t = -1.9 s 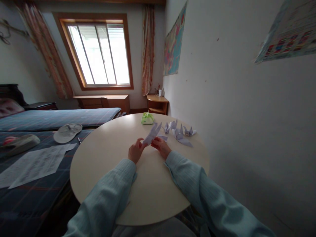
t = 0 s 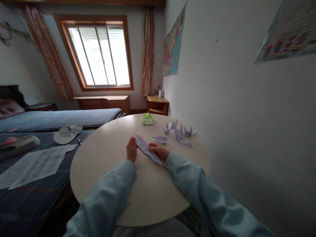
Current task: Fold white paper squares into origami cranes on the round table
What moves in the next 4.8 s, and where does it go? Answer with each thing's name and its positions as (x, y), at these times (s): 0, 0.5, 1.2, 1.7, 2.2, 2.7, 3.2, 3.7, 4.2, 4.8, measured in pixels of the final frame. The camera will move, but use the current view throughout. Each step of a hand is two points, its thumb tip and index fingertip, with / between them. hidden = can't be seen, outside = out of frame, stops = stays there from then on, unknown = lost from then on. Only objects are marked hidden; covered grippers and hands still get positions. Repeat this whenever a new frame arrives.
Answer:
creased white origami paper: (148, 150) (147, 151) (146, 142) (147, 143) stops
left hand: (134, 138)/(138, 143) (131, 138)/(138, 143) (143, 141)/(145, 148) (147, 143)/(147, 148) (146, 143)/(145, 148) (146, 143)/(144, 147) (149, 146)/(145, 146) (146, 145)/(145, 145) stops
right hand: (150, 151)/(149, 149) (150, 152)/(148, 150) (148, 145)/(147, 143) (149, 142)/(147, 145) (151, 142)/(151, 142) (150, 143)/(152, 142) (151, 143)/(152, 141) (151, 143)/(151, 141) (151, 142)/(151, 140) (151, 141)/(153, 139)

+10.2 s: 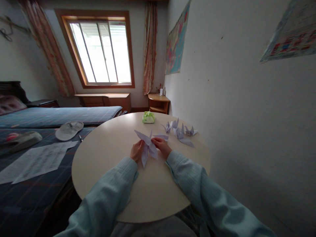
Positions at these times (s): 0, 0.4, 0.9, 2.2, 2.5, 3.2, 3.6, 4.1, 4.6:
right hand: (151, 140)/(150, 141) (153, 138)/(151, 139) (151, 141)/(149, 141) (151, 141)/(150, 142) (150, 142)/(149, 143) (153, 141)/(152, 141) (158, 137)/(157, 138) (155, 138)/(157, 136) (150, 143)/(151, 134)

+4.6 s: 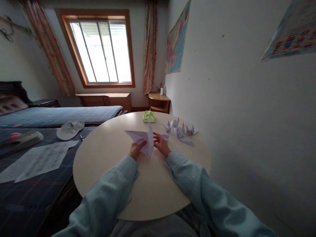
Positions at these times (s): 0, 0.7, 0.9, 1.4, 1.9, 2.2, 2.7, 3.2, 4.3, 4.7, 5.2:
creased white origami paper: (146, 140) (149, 138) (149, 139) (149, 140) (150, 142) stops
left hand: (146, 141)/(146, 138) (148, 142)/(147, 140) (148, 142)/(147, 140) (146, 142)/(146, 139) (145, 141)/(140, 135) (144, 139)/(133, 128) (144, 144)/(149, 134) (139, 146)/(146, 138) (138, 145)/(144, 138) stops
right hand: (150, 143)/(152, 133) (156, 137)/(155, 132) (154, 139)/(155, 133) (155, 138)/(153, 135) (155, 139)/(155, 135) (156, 138)/(157, 134) (153, 140)/(153, 136) (153, 140)/(153, 136) (156, 136)/(154, 135) (159, 136)/(157, 134) (152, 140)/(154, 133)

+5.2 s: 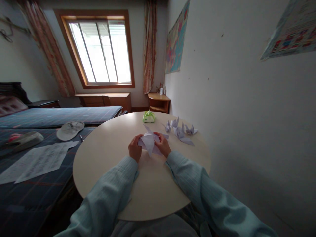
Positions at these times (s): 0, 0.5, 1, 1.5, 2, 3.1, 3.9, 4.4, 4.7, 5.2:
left hand: (138, 145)/(143, 136) (139, 145)/(145, 136) (139, 145)/(144, 136) (139, 146)/(144, 136) (138, 143)/(142, 136) (141, 141)/(145, 135) (137, 141)/(141, 138) (145, 141)/(148, 133) (147, 142)/(149, 135) (141, 140)/(144, 135)
right hand: (152, 140)/(154, 133) (156, 137)/(157, 134) (158, 135)/(159, 136) (162, 134)/(162, 135) (164, 133)/(165, 134) (156, 137)/(158, 135) stops

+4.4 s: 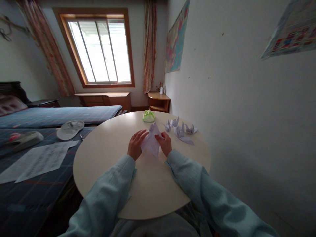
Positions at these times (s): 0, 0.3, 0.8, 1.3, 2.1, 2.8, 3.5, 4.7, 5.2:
creased white origami paper: (151, 141) (152, 140) (152, 139) (157, 134) (148, 138) (149, 138) (151, 136) (144, 140) (143, 144)
left hand: (145, 140)/(148, 132) (147, 141)/(149, 134) (142, 139)/(144, 135) (148, 144)/(152, 135) (142, 136)/(145, 132) (143, 135)/(145, 133) (145, 139)/(146, 135) (134, 137)/(132, 137) (128, 138)/(127, 132)
right hand: (157, 135)/(158, 137) (157, 134)/(158, 136) (156, 134)/(158, 136) (163, 131)/(163, 134) (157, 136)/(157, 135) (160, 135)/(161, 133) (164, 131)/(169, 126) (161, 133)/(164, 132) (156, 141)/(155, 136)

